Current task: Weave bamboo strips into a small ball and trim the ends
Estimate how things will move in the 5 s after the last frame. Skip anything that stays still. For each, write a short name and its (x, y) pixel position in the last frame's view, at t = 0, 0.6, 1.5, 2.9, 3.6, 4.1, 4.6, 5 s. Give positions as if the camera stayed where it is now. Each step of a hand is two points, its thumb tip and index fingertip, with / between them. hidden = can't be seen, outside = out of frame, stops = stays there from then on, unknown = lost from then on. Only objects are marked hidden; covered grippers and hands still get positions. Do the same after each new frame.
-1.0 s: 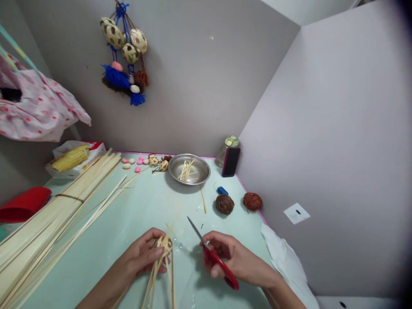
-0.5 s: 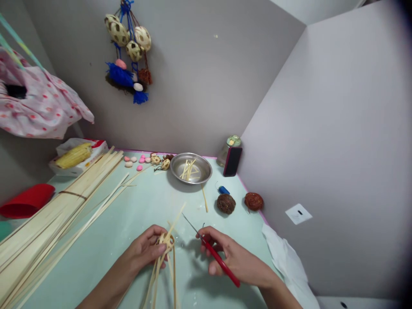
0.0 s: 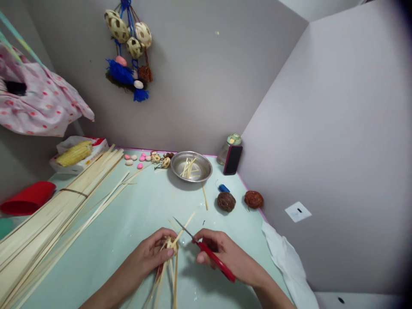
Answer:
woven bamboo ball with loose strip ends: (170, 246) (169, 239) (174, 243) (174, 241) (172, 237) stops
red-handled scissors: (203, 246) (205, 227) (209, 227) stops
left hand: (175, 245)/(178, 236) (173, 240)/(175, 232) (179, 255)/(178, 232) (174, 251)/(175, 229) (175, 247)/(172, 227) (172, 246)/(171, 227) (174, 245)/(172, 223) (171, 241)/(171, 227)
right hand: (193, 260)/(194, 252) (212, 233)/(203, 225) (180, 238)/(182, 247) (180, 265)/(178, 271) (172, 253)/(174, 259) (172, 249)/(173, 257) (178, 245)/(178, 252) (173, 252)/(175, 256)

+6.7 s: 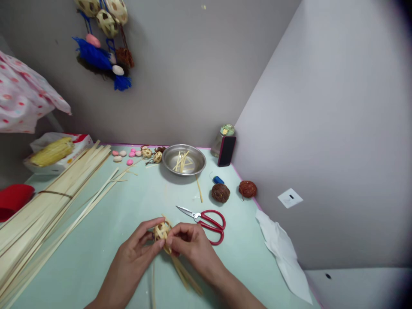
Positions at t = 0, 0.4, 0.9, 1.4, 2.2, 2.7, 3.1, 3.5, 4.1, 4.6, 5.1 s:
woven bamboo ball with loose strip ends: (163, 231) (164, 232) (163, 232) (164, 233) (163, 234) (164, 236) (164, 234) (164, 234) (163, 234) (169, 246) (175, 245)
left hand: (163, 235)/(163, 220) (163, 236)/(164, 220) (166, 238)/(165, 224) (165, 237)/(165, 223) (166, 239)/(166, 225) (166, 240)/(167, 227) (165, 238)/(166, 225) (167, 237)/(166, 225) (166, 235)/(164, 223) (172, 243)/(171, 233) (173, 243)/(175, 239)
right hand: (166, 241)/(167, 244) (168, 247)/(169, 251) (165, 241)/(169, 248) (166, 241)/(170, 247) (167, 241)/(171, 247) (168, 247)/(170, 251) (167, 245)/(170, 250) (165, 242)/(170, 248) (163, 242)/(168, 250) (170, 233)/(171, 232) (178, 222)/(180, 226)

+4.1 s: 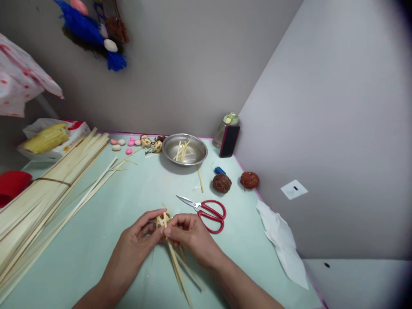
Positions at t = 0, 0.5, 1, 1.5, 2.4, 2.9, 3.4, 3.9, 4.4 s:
woven bamboo ball with loose strip ends: (163, 222) (169, 234) (175, 233) (174, 232) (154, 241) (151, 239) (154, 245) (153, 244) (145, 256)
left hand: (166, 223)/(164, 212) (172, 231)/(171, 221) (173, 231)/(175, 228) (174, 237)/(173, 223) (147, 242)/(153, 229) (141, 243)/(150, 235) (142, 245)/(155, 243) (146, 243)/(152, 237) (141, 252)/(142, 248)
right hand: (163, 230)/(167, 238) (169, 222)/(171, 221) (178, 211)/(180, 215) (180, 209)/(180, 214) (160, 265)/(164, 260) (151, 264)/(166, 263) (153, 268)/(170, 267) (155, 260)/(168, 263) (147, 286)/(155, 281)

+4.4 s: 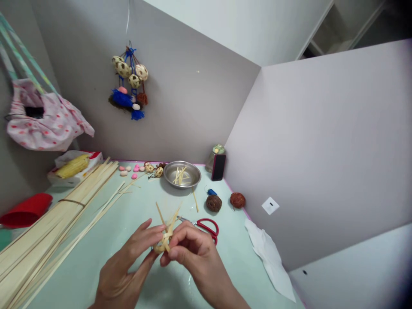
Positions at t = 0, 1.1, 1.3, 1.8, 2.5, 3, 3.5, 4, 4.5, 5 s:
woven bamboo ball with loose strip ends: (163, 242) (155, 231) (139, 214) (159, 223) (159, 227) stops
left hand: (155, 249)/(161, 236) (155, 236)/(151, 218) (142, 218)/(135, 204) (160, 227)/(156, 213) (154, 221)/(157, 222) (153, 220)/(161, 219) (159, 226)/(158, 224) (157, 224)/(161, 223) (160, 230)/(162, 234) (159, 229)/(160, 235)
right hand: (168, 251)/(172, 252) (154, 231)/(169, 237) (149, 243)/(156, 257) (159, 229)/(159, 214) (158, 234)/(165, 219) (160, 230)/(166, 217) (158, 232)/(166, 212) (158, 233)/(162, 216) (156, 236)/(160, 218) (162, 232)/(162, 224)

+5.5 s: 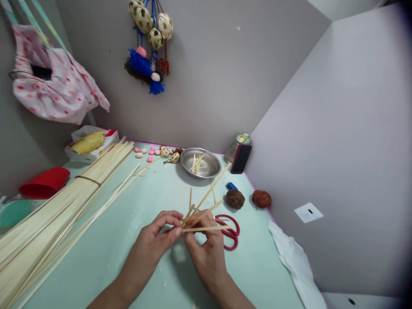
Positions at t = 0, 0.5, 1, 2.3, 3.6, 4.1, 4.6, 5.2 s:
woven bamboo ball with loose strip ends: (185, 225) (181, 225) (179, 227) (179, 226) (183, 233) (183, 235) (182, 237) (180, 237)
left hand: (182, 226)/(182, 232) (178, 222)/(180, 229) (176, 219)/(177, 224) (186, 236)/(184, 212) (188, 246)/(186, 223) (190, 250)/(185, 226) (188, 254)/(191, 228) (188, 230)/(192, 227)
right hand: (185, 227)/(185, 230) (187, 225)/(188, 228) (199, 218)/(188, 226) (199, 209)/(195, 218) (197, 211)/(195, 220) (195, 210)/(194, 219) (194, 212)/(194, 221) (194, 213)/(196, 223)

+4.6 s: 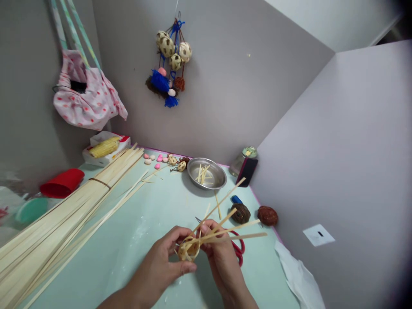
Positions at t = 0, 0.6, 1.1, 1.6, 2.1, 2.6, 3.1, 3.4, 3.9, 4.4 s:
woven bamboo ball with loose strip ends: (189, 250) (186, 249) (178, 241) (171, 233) (177, 243) (178, 239) (184, 235) (184, 234) (185, 238) (190, 242)
red-handled scissors: (225, 238) (225, 238) (220, 236) (224, 242) (216, 246) (213, 241) (220, 237) stops
left hand: (194, 268)/(198, 241) (195, 242)/(198, 239) (181, 230)/(190, 232) (175, 222)/(182, 222) (185, 232)/(190, 237) (184, 228)/(190, 231) (190, 236)/(189, 227) (192, 237)/(191, 229) (193, 237)/(193, 232) (199, 245)/(196, 236)
right hand: (202, 224)/(201, 234) (201, 225)/(202, 235) (239, 255)/(224, 240) (225, 263)/(217, 226) (216, 247)/(199, 236) (213, 245)/(211, 242) (195, 242)/(187, 239) (196, 239)/(187, 232) (200, 243)/(193, 229) (205, 240)/(198, 232)

